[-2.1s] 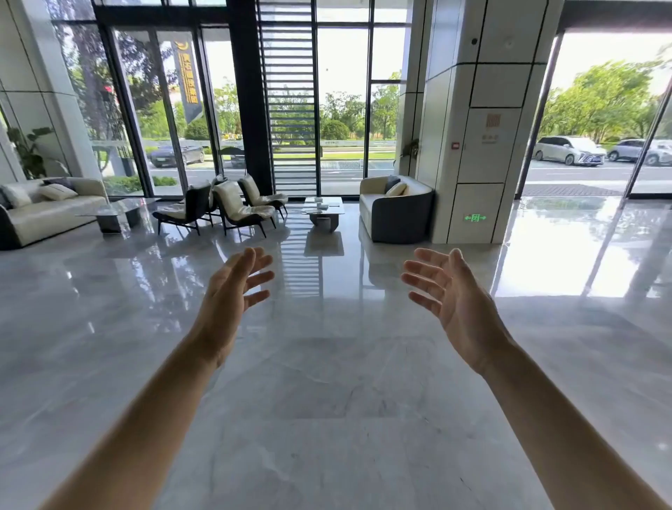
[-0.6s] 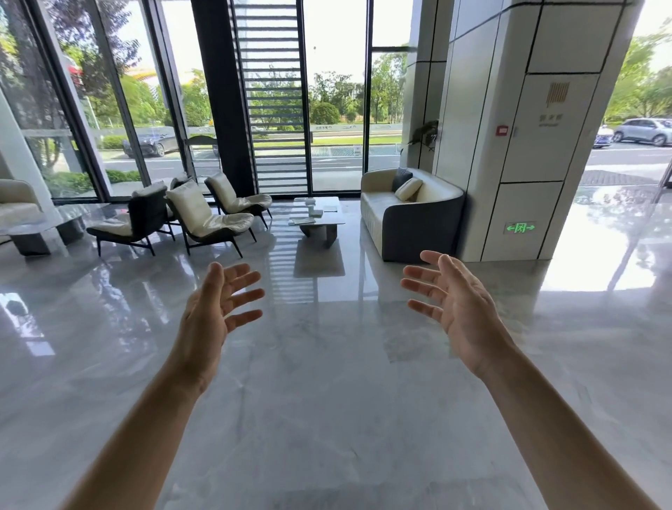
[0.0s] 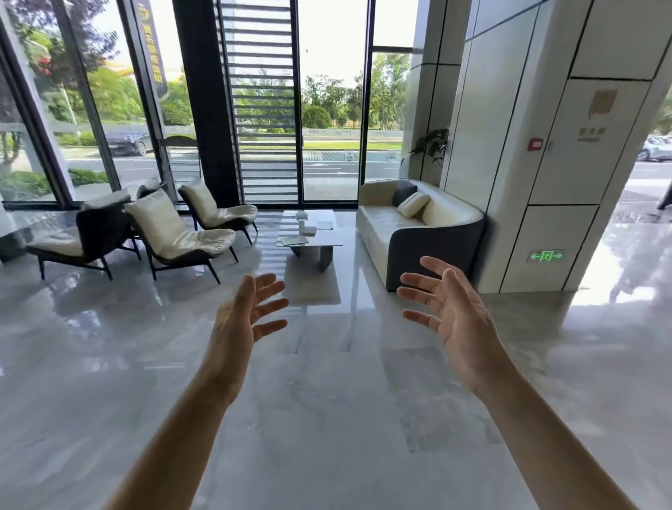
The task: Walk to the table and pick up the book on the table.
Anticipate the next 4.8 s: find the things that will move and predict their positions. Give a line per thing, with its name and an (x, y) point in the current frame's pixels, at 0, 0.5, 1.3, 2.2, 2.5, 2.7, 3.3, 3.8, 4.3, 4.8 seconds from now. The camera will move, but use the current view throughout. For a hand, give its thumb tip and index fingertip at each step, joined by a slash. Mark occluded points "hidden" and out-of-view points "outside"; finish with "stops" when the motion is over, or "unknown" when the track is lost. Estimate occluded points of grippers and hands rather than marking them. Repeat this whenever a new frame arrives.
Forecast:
left hand: (249, 274)/(278, 271) (299, 190)/(302, 190) (310, 162)/(310, 166) (328, 153)/(327, 157) (326, 151)/(325, 155) (328, 151)/(328, 155) (323, 155)/(322, 157) (308, 164)/(306, 167) (303, 173)/(300, 178) (301, 204)/(300, 207)
right hand: (442, 269)/(416, 256) (379, 183)/(373, 187) (354, 157)/(353, 163) (358, 150)/(355, 155) (354, 147)/(351, 152) (353, 147)/(351, 151) (346, 152)/(342, 153) (319, 159)/(315, 161) (303, 166)/(298, 173) (296, 193)/(294, 201)

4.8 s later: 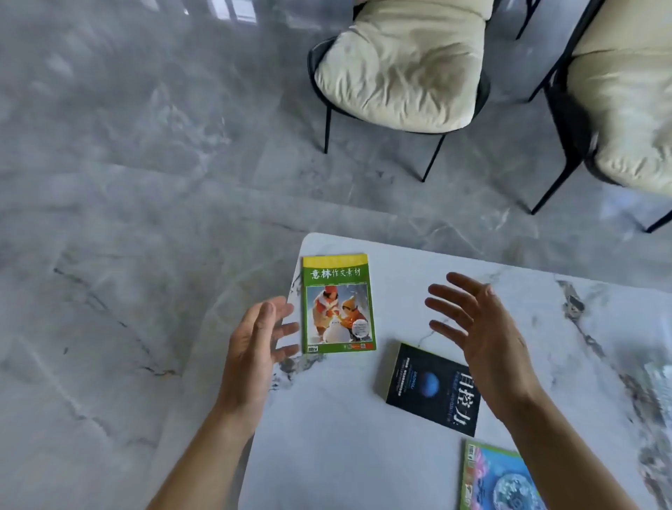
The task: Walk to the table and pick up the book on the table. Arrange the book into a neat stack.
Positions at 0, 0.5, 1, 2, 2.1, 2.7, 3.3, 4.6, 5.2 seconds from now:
green and yellow magazine with snowman cover: (338, 303) (338, 303) (336, 309) (438, 334) (475, 360) (545, 505) (513, 502) (530, 479) (530, 479)
left hand: (271, 302)/(290, 299) (297, 302)/(303, 303) (320, 319)/(316, 314) (406, 341)/(423, 331) (441, 361)/(461, 355) (530, 459)/(548, 456) (515, 458)/(524, 447) (501, 442)/(490, 432) (423, 371)/(417, 363)
right hand: (472, 288)/(437, 276) (387, 301)/(376, 299) (370, 308)/(372, 308) (488, 364)/(484, 359) (522, 398)/(519, 392) outside outside (569, 457)/(574, 448) (489, 361)/(479, 367)

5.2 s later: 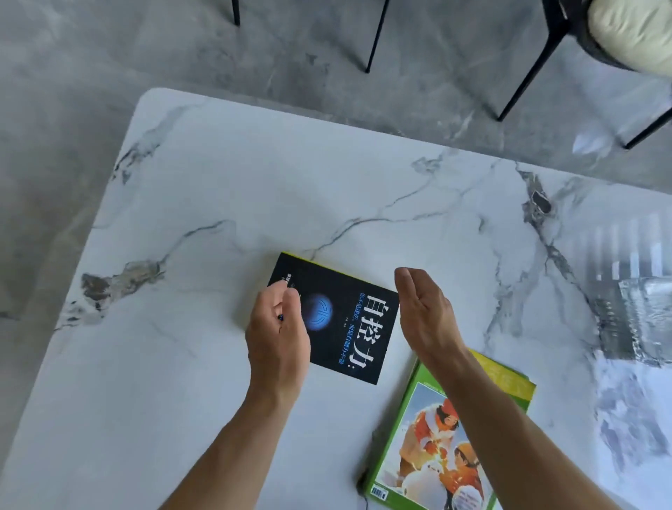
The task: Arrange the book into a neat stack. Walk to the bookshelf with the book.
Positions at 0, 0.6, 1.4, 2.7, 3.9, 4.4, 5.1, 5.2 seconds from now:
green and yellow magazine with snowman cover: (446, 442) (446, 442) (446, 442) (446, 442) (498, 372) hidden hidden hidden
black book with blue circle: (331, 318) (333, 316) (349, 327) (447, 463) (458, 445) hidden hidden hidden
left hand: (288, 285)/(288, 276) (327, 286)/(327, 259) (340, 306)/(339, 290) (399, 437)/(401, 432) (438, 450)/(435, 420) unknown
right hand: (399, 269)/(385, 281) (386, 347)/(400, 355) (387, 345)/(386, 346) (492, 458)/(489, 441) (495, 467)/(500, 457) unknown

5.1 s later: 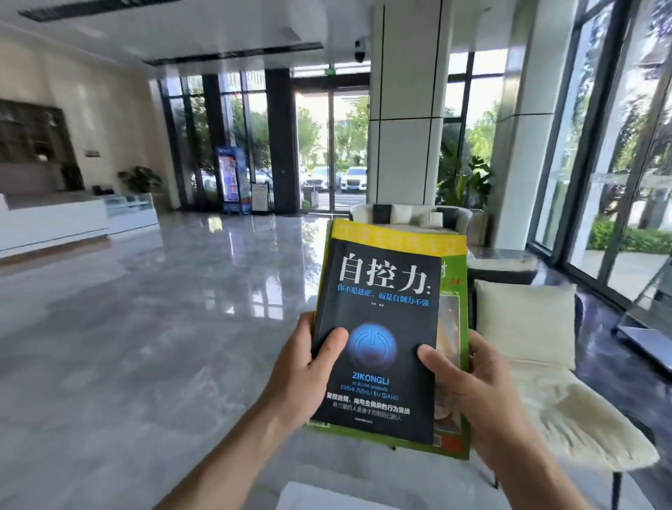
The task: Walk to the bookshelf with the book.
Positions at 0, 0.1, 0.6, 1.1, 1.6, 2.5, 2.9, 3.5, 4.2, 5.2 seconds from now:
green and yellow magazine with snowman cover: (404, 242) (376, 241) (26, 206) outside outside (46, 176) (93, 179) (110, 172) (135, 170) (157, 168)
black book with blue circle: (375, 339) (348, 338) (15, 325) outside outside (45, 206) (91, 202) (110, 190) (134, 182) (156, 178)
left hand: (340, 328)/(342, 321) (301, 326)/(304, 322) outside outside outside (29, 204)/(32, 203) (79, 198)/(82, 198) (101, 187)/(102, 187) (128, 181)/(129, 181) (152, 177)/(153, 178)
right hand: (422, 353)/(427, 341) (388, 350)/(394, 336) (78, 328)/(97, 306) outside outside (61, 204)/(69, 202) (102, 199)/(106, 197) (118, 188)/(121, 186) (140, 182)/(143, 181) (161, 178)/(163, 177)

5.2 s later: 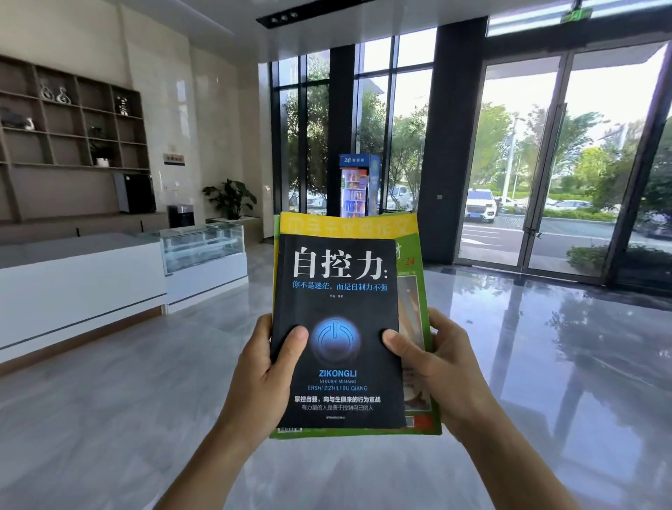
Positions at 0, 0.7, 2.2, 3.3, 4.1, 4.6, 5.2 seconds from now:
green and yellow magazine with snowman cover: (354, 228) (317, 197) (301, 184) (287, 184) (260, 182) (235, 182) (203, 180)
black book with blue circle: (337, 330) (314, 231) (299, 197) (287, 194) (262, 190) (237, 189) (206, 188)
left hand: (301, 330)/(304, 324) (301, 227)/(301, 227) (294, 196)/(295, 196) (283, 192)/(283, 192) (259, 189)/(258, 189) (235, 190)/(234, 189) (205, 187)/(204, 187)
right hand: (388, 332)/(393, 315) (328, 229)/(331, 225) (306, 198)/(306, 197) (291, 193)/(291, 193) (265, 189)/(265, 189) (240, 189)/(239, 188) (208, 188)/(207, 187)

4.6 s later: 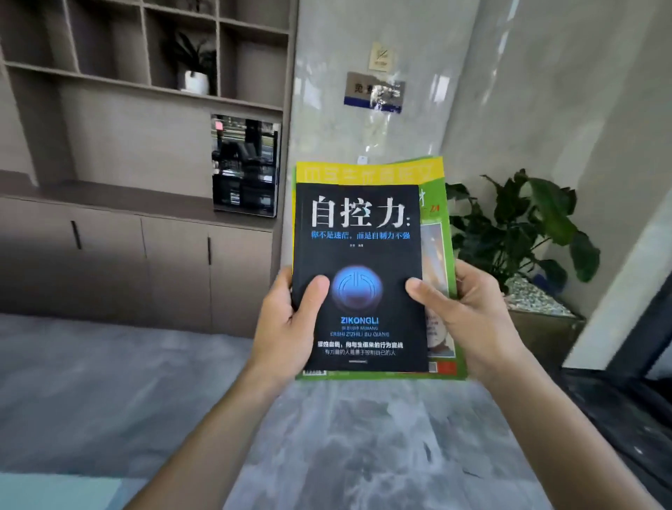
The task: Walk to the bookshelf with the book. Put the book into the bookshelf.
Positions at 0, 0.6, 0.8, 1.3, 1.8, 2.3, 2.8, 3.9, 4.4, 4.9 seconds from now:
green and yellow magazine with snowman cover: (375, 176) (293, 142) (259, 135) (189, 130) (120, 120) (45, 107) (29, 111) (87, 146) (90, 164) (89, 168)
green magazine with blue globe cover: hidden hidden hidden hidden hidden hidden hidden (69, 141) (92, 160) (91, 164)
black book with blue circle: (358, 278) (290, 186) (258, 175) (193, 164) (126, 148) (52, 136) (30, 134) (73, 158) (77, 173) (76, 175)
left hand: (321, 280)/(324, 273) (275, 182)/(274, 182) (246, 171)/(244, 172) (181, 161)/(180, 162) (117, 145)/(114, 148) (40, 133)/(38, 135) (18, 132)/(19, 134) (66, 158)/(71, 155) (72, 176)/(75, 171) (71, 177)/(74, 172)
right hand: (411, 286)/(411, 271) (309, 190)/(309, 183) (276, 178)/(276, 173) (208, 164)/(206, 159) (140, 151)/(140, 147) (67, 137)/(67, 133) (47, 137)/(48, 133) (83, 161)/(84, 157) (82, 171)/(86, 170) (82, 177)/(89, 171)

